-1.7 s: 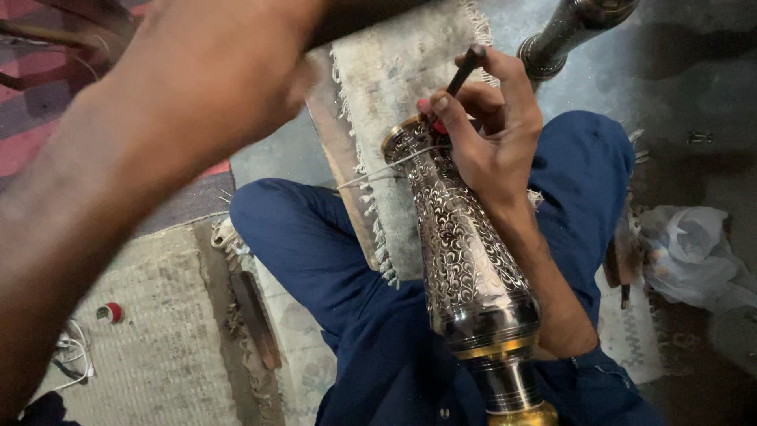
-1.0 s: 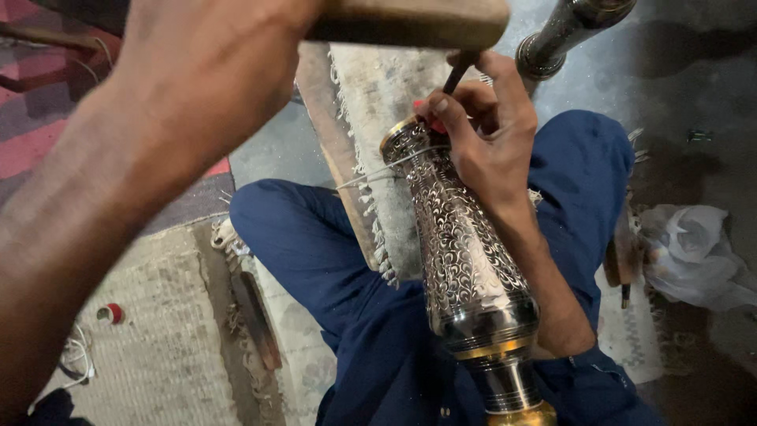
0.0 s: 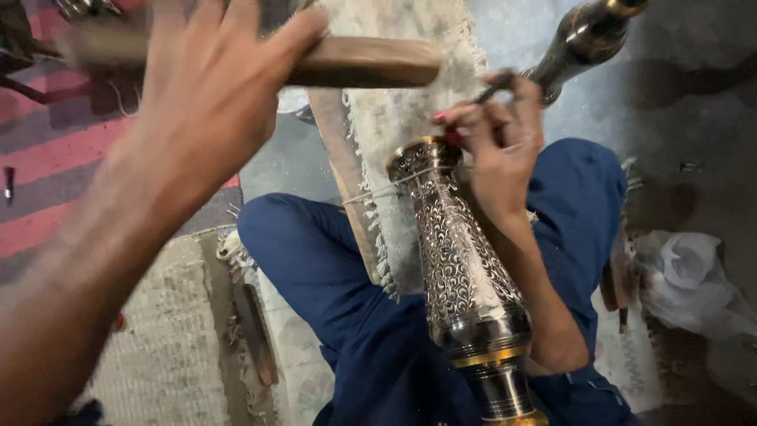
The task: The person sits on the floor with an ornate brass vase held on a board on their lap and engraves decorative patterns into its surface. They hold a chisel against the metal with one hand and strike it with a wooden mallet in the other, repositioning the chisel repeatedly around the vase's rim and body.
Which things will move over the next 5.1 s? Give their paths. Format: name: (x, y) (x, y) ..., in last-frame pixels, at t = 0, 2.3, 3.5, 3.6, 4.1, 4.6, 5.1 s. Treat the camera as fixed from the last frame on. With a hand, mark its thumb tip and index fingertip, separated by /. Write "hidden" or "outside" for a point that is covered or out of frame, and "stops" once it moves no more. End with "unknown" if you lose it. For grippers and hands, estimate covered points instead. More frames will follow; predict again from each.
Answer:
wooden mallet stick: (254, 54) (312, 218) hidden hidden (316, 231) (323, 198) (255, 198)
dark metal chisel: (479, 101) (493, 116) (527, 111) (531, 110) (453, 110) (402, 129) (402, 125)
right hand: (474, 104)/(489, 76) (485, 118)/(503, 98) (519, 110)/(544, 88) (519, 108)/(538, 92) (438, 129)/(447, 91) (402, 140)/(396, 106) (397, 138)/(398, 99)

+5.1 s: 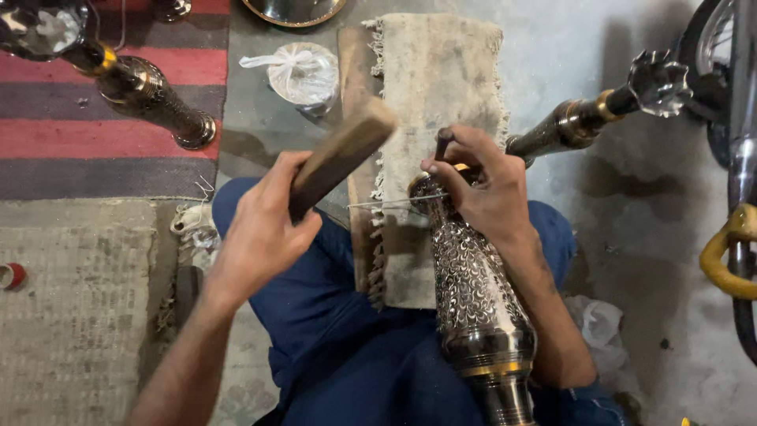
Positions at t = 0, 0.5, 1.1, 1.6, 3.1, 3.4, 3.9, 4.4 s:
wooden mallet stick: (317, 180) (330, 150) (326, 140) (319, 123) (359, 113) (346, 121) (339, 114) (343, 100)
dark metal chisel: (440, 154) (439, 153) (439, 154) (438, 154) (455, 151) (454, 153) (453, 154) (459, 145)
left hand: (314, 210)/(306, 152) (312, 179)/(341, 104) (311, 166)/(333, 94) (300, 142)/(340, 85) (326, 141)/(368, 68) (326, 129)/(370, 68) (322, 127)/(367, 60) (317, 119)/(371, 61)
right hand: (430, 164)/(445, 131) (431, 163)/(443, 136) (430, 164)/(440, 131) (436, 163)/(443, 134) (441, 163)/(466, 133) (442, 163)/(466, 134) (445, 162)/(460, 135) (449, 159)/(463, 126)

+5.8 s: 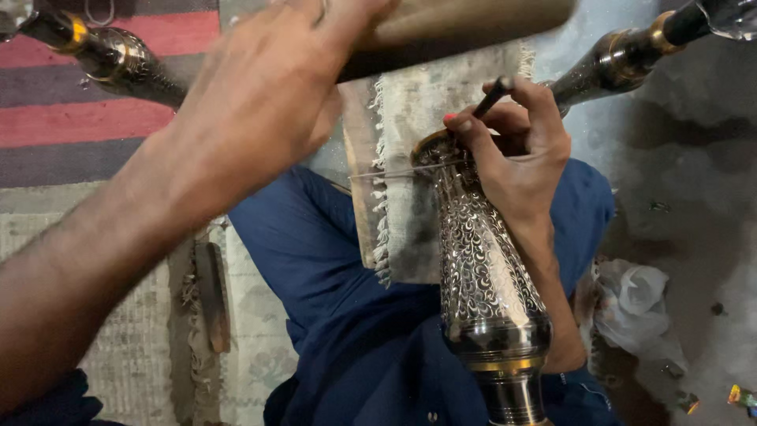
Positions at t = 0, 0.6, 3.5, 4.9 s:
wooden mallet stick: (378, 41) (383, 22) (396, 6) (305, 149)
left hand: (329, 67)/outside (329, 61)/outside (340, 14)/outside (297, 176)/(304, 127)
right hand: (466, 119)/(497, 86) (468, 118)/(492, 84) (476, 116)/(504, 83) (708, 384)/outside

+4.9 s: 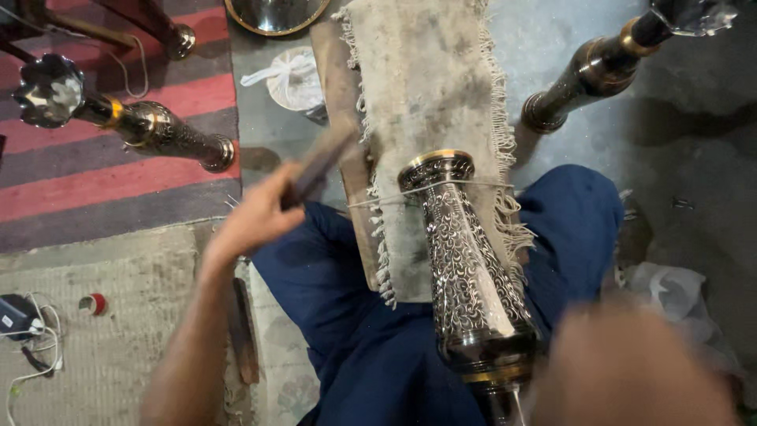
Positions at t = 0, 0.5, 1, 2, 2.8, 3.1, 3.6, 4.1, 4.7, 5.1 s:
wooden mallet stick: (302, 187) (298, 225) (298, 225) (296, 222) (255, 223) (218, 222) (201, 211) (172, 224) (141, 204) (182, 206)
dark metal chisel: hidden hidden hidden (464, 128) (393, 146) (392, 147) (392, 144) (389, 148) (395, 137) (405, 128)
left hand: (301, 211)/(304, 166) (410, 161)/(402, 143) (473, 147)/(454, 162) (321, 229)/(307, 198) (328, 233)/(298, 196) (290, 228)/(256, 170) (285, 210)/(263, 146) (273, 195)/(256, 139) (272, 187)/(239, 126) (281, 205)/(255, 142)

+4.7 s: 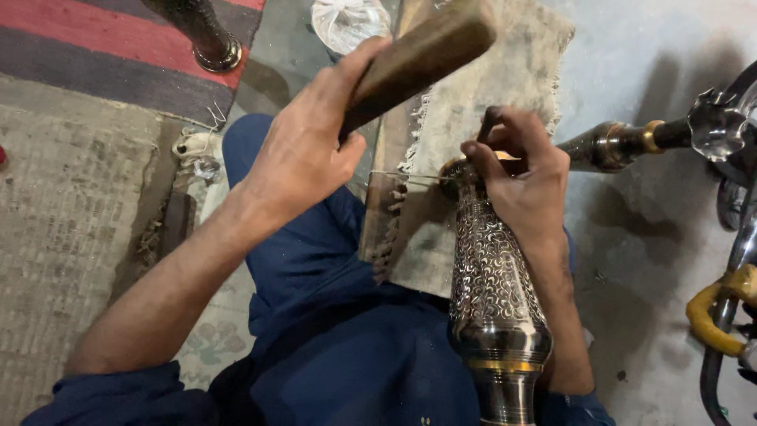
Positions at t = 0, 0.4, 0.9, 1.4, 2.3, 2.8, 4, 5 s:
wooden mallet stick: (373, 92) (373, 115) (394, 111) (379, 92) (410, 56) (435, 52) (448, 72) (460, 45)
dark metal chisel: (484, 134) (497, 130) (498, 136) (495, 136) (497, 134) (502, 133) (514, 134) (515, 134)
left hand: (352, 126)/(383, 52) (348, 147)/(375, 74) (369, 147)/(392, 72) (363, 105)/(423, 42) (361, 85)/(420, 25) (373, 82)/(439, 24) (389, 83)/(476, 23) (401, 59)/(479, 19)
right hand: (471, 144)/(490, 116) (482, 141)/(499, 115) (481, 143)/(508, 118) (482, 144)/(508, 119) (488, 144)/(505, 114) (489, 142)/(510, 119) (498, 144)/(525, 119) (503, 146)/(524, 122)

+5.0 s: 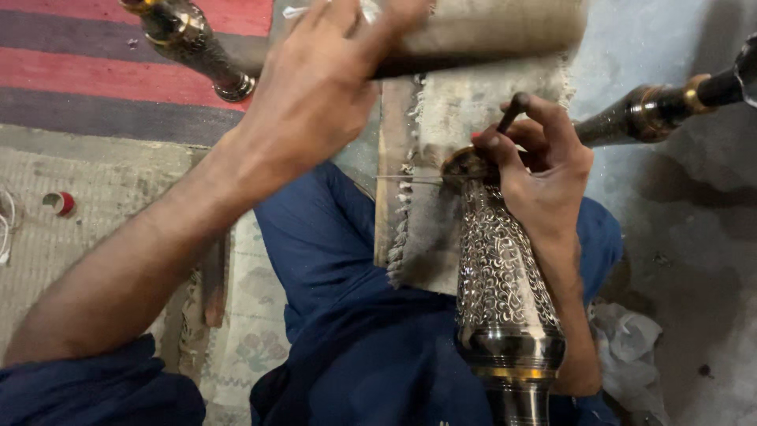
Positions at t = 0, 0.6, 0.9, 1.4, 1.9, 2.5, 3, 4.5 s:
wooden mallet stick: (408, 45) (377, 70) (337, 85) (114, 209) (65, 156) (55, 152) (245, 205) (190, 129)
dark metal chisel: (505, 122) (506, 125) (604, 123) (603, 156) (603, 176) (613, 181) (595, 174) (605, 179)
left hand: (360, 68)/(423, 15) (359, 74)/(424, 21) (322, 142)/(311, 73) (125, 213)/(86, 188) (94, 168)/(61, 153) (76, 168)/(40, 152) (263, 210)/(247, 200) (215, 123)/(184, 108)
right hand: (494, 136)/(513, 107) (500, 132)/(525, 106) (594, 132)/(626, 115) (620, 162)/(607, 155) (591, 172)/(617, 164) (595, 177)/(622, 171) (586, 171)/(610, 166) (599, 174)/(616, 170)

